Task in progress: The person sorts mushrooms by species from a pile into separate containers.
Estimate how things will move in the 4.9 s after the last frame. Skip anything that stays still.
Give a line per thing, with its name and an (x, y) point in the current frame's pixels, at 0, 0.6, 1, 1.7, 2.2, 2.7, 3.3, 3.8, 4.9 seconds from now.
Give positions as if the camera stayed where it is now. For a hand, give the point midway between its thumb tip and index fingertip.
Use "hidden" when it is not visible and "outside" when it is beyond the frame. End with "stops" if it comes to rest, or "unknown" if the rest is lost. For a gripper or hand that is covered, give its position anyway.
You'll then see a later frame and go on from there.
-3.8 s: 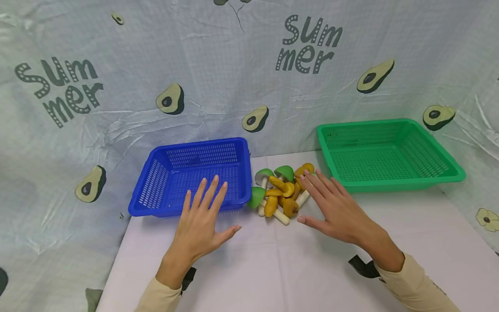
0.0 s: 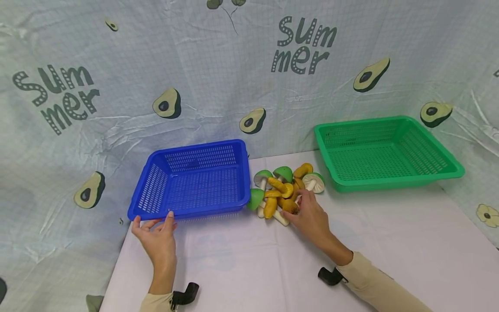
yellow toy mushroom: (288, 205) (289, 206) (290, 205) (291, 196) (295, 196) (295, 196) (294, 195) (294, 193) (283, 183)
right hand: (286, 204) (285, 208) (287, 206) (291, 191) (292, 189) (293, 189) (293, 186) (294, 184) (282, 173)

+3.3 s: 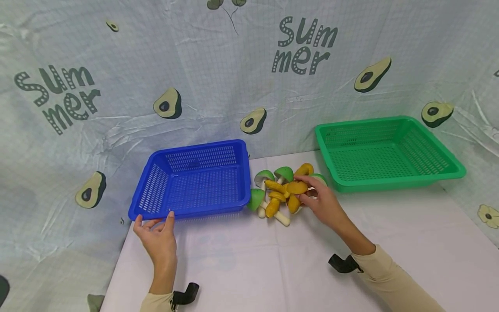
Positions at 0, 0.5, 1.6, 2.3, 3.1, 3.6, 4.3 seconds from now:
yellow toy mushroom: (295, 195) (295, 193) (285, 183) (271, 176) (251, 169) (242, 167) (227, 179)
right hand: (293, 187) (295, 184) (283, 173) (268, 165) (248, 159) (239, 157) (234, 151)

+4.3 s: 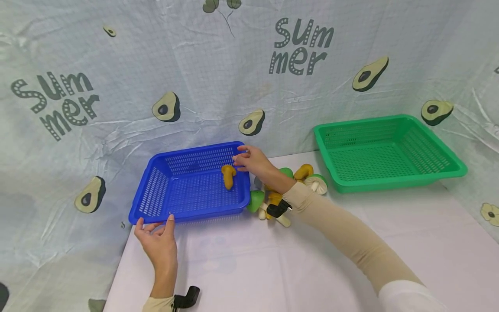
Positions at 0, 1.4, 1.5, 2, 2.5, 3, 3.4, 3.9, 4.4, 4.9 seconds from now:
right hand: (232, 153) (266, 171) (268, 173) (272, 180) (274, 189) (276, 191) (273, 197) (272, 203) (270, 205) (271, 208)

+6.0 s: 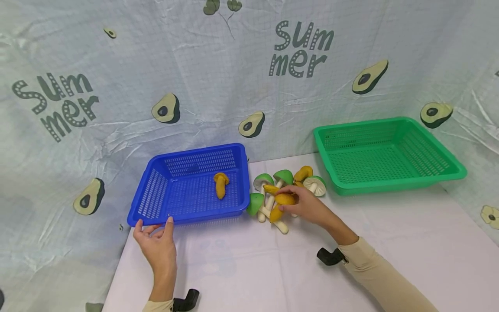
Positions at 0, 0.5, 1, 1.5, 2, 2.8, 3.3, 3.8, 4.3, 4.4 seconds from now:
yellow toy mushroom: (281, 205) (282, 199) (282, 198) (280, 195) (276, 191) (268, 184) (260, 183) (252, 182) (244, 179) (242, 178)
right hand: (274, 201) (275, 195) (276, 191) (276, 187) (274, 183) (265, 175) (256, 174) (249, 173) (241, 169) (240, 168)

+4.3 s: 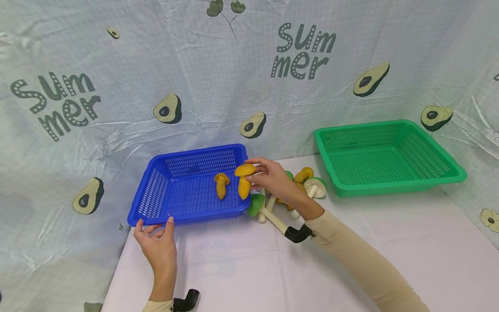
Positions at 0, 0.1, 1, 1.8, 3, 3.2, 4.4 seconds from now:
yellow toy mushroom: (245, 179) (243, 178) (237, 171) (231, 181) stops
right hand: (242, 170) (241, 169) (236, 161) (253, 166) (268, 182) (267, 184) (270, 190)

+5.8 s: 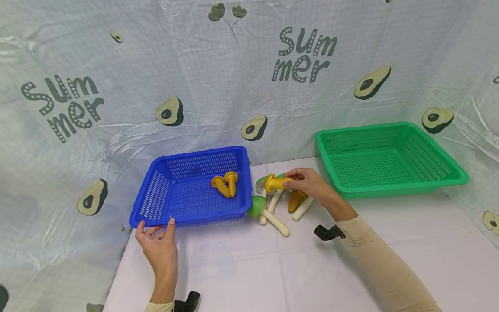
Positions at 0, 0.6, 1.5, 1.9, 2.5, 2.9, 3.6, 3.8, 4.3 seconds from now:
yellow toy mushroom: (278, 184) (276, 179) (276, 179) (276, 180) (273, 176) (270, 176) (260, 175) (257, 174) (249, 173)
right hand: (281, 181) (280, 184) (273, 178) (273, 176) (272, 172) (268, 171) (258, 171) (255, 170) (247, 169)

